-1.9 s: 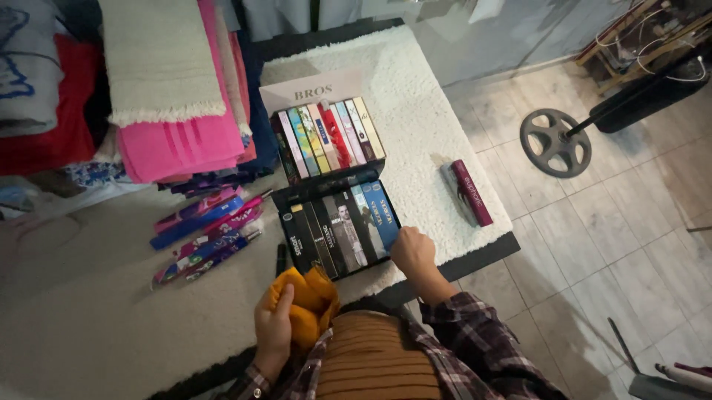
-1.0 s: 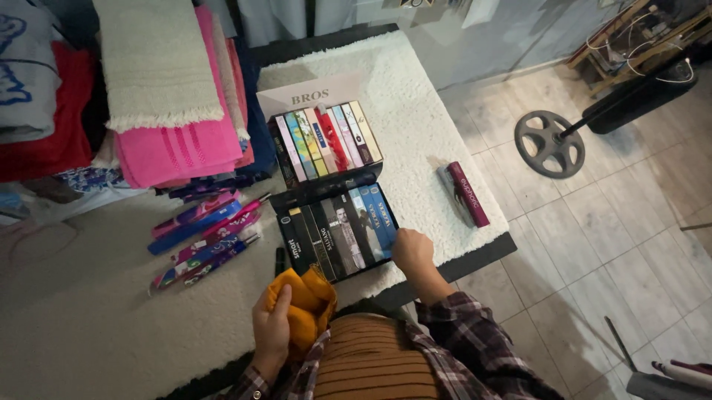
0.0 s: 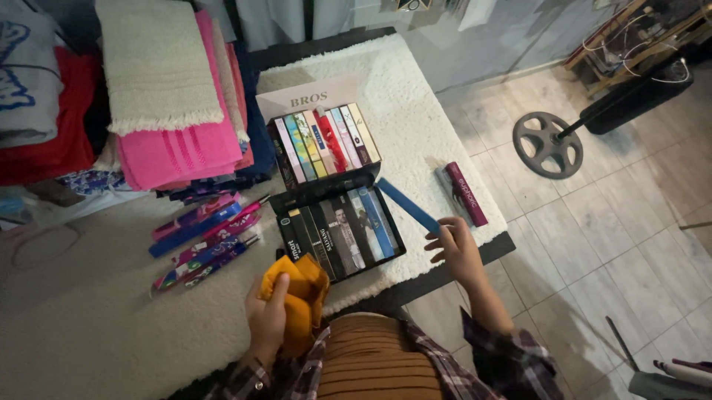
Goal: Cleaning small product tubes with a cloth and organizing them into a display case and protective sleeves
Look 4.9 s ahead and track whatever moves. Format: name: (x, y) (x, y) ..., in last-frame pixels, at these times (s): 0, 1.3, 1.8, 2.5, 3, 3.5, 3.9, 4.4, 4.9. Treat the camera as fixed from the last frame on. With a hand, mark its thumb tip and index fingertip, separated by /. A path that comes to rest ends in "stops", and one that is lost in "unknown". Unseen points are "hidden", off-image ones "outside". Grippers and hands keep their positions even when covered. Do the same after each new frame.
orange cleaning cloth: (299, 296) (336, 272) (336, 272) (336, 272) (336, 272) (336, 272) (336, 272) (336, 272) (343, 266)
slim blue perfume box: (409, 207) (398, 298) (402, 301) (405, 291) (417, 292) (413, 295) (397, 276) (372, 299) (387, 279)
left hand: (283, 280)/(285, 277) (412, 314)/(408, 292) (411, 320)/(403, 318) (408, 299)/(405, 265) (418, 305)/(424, 285) (417, 309)/(422, 287) (396, 282)/(397, 258) (352, 292)/(354, 280) (343, 305)/(346, 274)
right hand: (442, 226)/(437, 223) (399, 304)/(384, 292) (395, 313)/(387, 303) (400, 312)/(392, 331) (394, 295)/(389, 325) (398, 285)/(370, 297) (411, 274)/(385, 307) (388, 292)/(382, 334) (402, 279)/(387, 313)

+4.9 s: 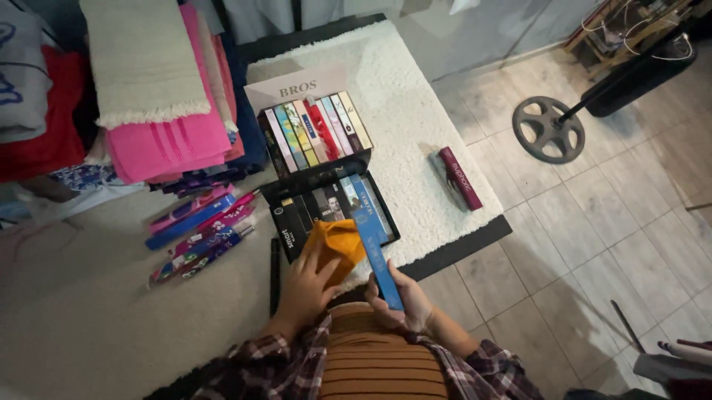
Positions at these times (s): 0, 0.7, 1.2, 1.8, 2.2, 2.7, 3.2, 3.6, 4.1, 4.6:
orange cleaning cloth: (334, 247) (363, 264) (384, 239) (347, 248) (355, 291) (349, 278) (307, 250) (269, 253) (266, 249) (260, 254)
slim blue perfume box: (377, 258) (383, 239) (387, 287) (369, 264) (386, 276) (377, 269) (440, 180) (434, 178) (436, 183) (436, 183)
left hand: (338, 287)/(339, 256) (368, 256)/(365, 231) (385, 234)/(366, 210) (344, 229)/(335, 229) (353, 274)/(355, 286) (334, 254)/(352, 250) (271, 238)/(289, 239) (222, 237)/(246, 240) (229, 252)/(253, 240) (222, 241)/(243, 241)
right hand: (393, 258)/(378, 290) (389, 245)/(386, 261) (378, 263)/(363, 284) (375, 289)/(381, 265) (405, 281)/(398, 261) (405, 273)/(399, 257) (449, 213)/(454, 197) (436, 202)/(438, 192) (377, 246)/(384, 231) (386, 246)/(391, 241)

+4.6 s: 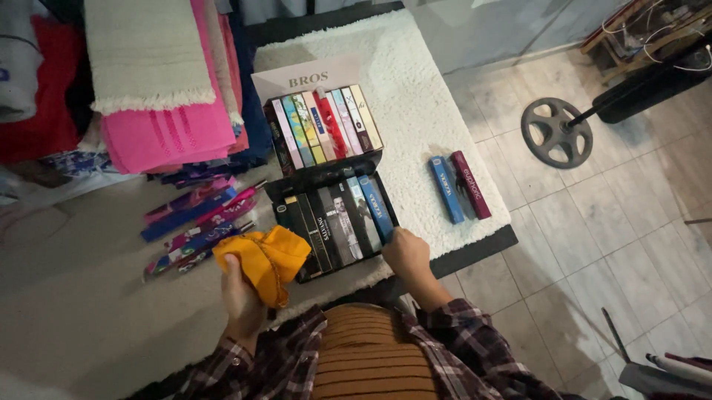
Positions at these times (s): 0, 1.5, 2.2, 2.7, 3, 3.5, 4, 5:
orange cleaning cloth: (267, 259) (354, 267) (301, 233) (291, 262) (293, 302) (311, 300) (335, 278) (367, 273)
slim blue perfume box: (376, 208) (322, 270) (355, 291) (346, 294) (349, 299) (351, 303) (369, 268) (363, 237)
left hand: (227, 241)/(248, 238) (348, 273)/(340, 257) (293, 239)/(288, 223) (275, 250)/(276, 241) (287, 279)/(294, 275) (294, 272)/(327, 275) (315, 256)/(336, 249) (354, 262)/(363, 275)
right hand: (391, 245)/(396, 241) (354, 303)/(354, 281) (353, 303)/(354, 279) (363, 306)/(357, 285) (377, 296)/(365, 280) (373, 304)/(364, 285) (370, 297)/(374, 277) (384, 291)/(381, 281)

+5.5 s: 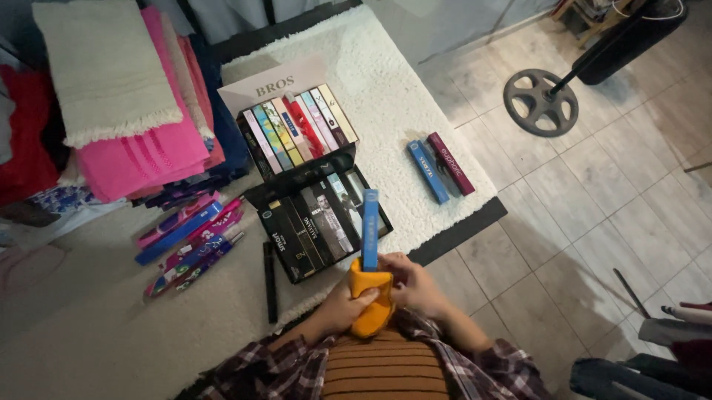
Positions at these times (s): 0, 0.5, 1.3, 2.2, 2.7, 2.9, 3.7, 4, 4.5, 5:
orange cleaning cloth: (372, 300) (371, 300) (344, 279) (329, 284) (239, 256) (198, 262) (246, 268) (390, 251) (375, 249) (326, 216)
slim blue perfume box: (370, 239) (391, 267) (419, 179) stops
pale blue perfume box with figure print: (346, 203) (346, 203) (346, 203) (346, 203) (345, 209) (346, 210) (373, 200) (341, 204) (341, 214) (370, 254)
left hand: (374, 295)/(376, 274) (384, 291)/(374, 274) (342, 276)/(341, 265) (319, 282)/(325, 273) (205, 259)/(247, 222) (201, 261)/(238, 230) (266, 251)/(283, 250) (394, 270)/(393, 243) (376, 241)/(371, 242) (329, 208)/(309, 188)
right hand: (389, 298)/(372, 257) (377, 283)/(375, 263) (424, 203)/(432, 188) (391, 208)/(399, 195) (360, 246)/(369, 237) (362, 243)/(370, 232) (391, 235)/(400, 223) (419, 249)/(402, 240) (386, 274)/(398, 247) (387, 275)/(408, 250)

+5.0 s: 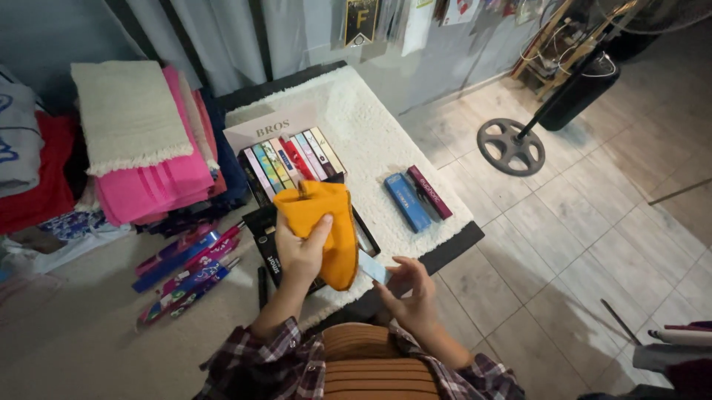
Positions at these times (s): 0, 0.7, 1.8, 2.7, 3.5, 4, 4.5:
orange cleaning cloth: (323, 228) (321, 263) (321, 248) (372, 287) (327, 289) (317, 283) (307, 274)
pale blue perfume box with figure print: (362, 261) (374, 252) (356, 251) (360, 226) (359, 201) (372, 207) (410, 195)
left hand: (325, 220)/(308, 204) (308, 239)/(324, 241) (294, 238)/(314, 227) (367, 259)/(380, 259) (327, 274)/(328, 261) (312, 267)/(308, 258) (301, 259)/(302, 262)
right hand: (378, 286)/(396, 260) (407, 258)/(421, 237) (379, 286)/(382, 263) (392, 278)/(387, 271) (385, 224)/(394, 214) (375, 218)/(379, 210) (413, 212)/(417, 201)

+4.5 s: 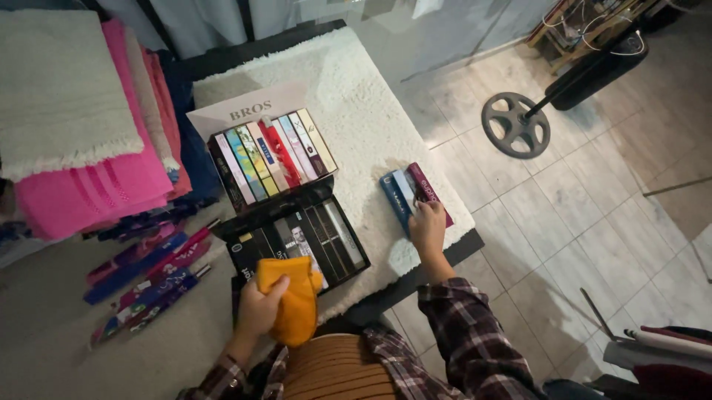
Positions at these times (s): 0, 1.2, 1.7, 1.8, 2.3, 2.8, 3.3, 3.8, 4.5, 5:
orange cleaning cloth: (290, 298) (139, 314) (223, 295) (260, 290) (343, 303) (292, 268) (306, 297) (363, 349) (359, 351) (318, 316)
black perfume box with gold lines: (317, 243) (322, 245) (330, 260) (324, 267) (295, 278) (332, 331) (357, 299) (364, 297) (368, 309) (367, 317)
left hand: (283, 282)/(285, 283) (215, 296)/(235, 276) (289, 291)/(299, 275) (301, 293)/(311, 277) (355, 307)/(343, 286) (295, 271)/(285, 255) (308, 286)/(303, 288) (366, 343)/(374, 330) (359, 354)/(362, 346) (315, 305)/(315, 279)
right hand: (412, 217)/(417, 204) (341, 271)/(348, 254) (365, 278)/(349, 260) (362, 285)/(345, 268) (351, 298)/(348, 299) (356, 316)/(337, 295) (400, 256)/(385, 273) (377, 272)/(367, 271) (360, 324)/(356, 304) (368, 319)/(366, 305)

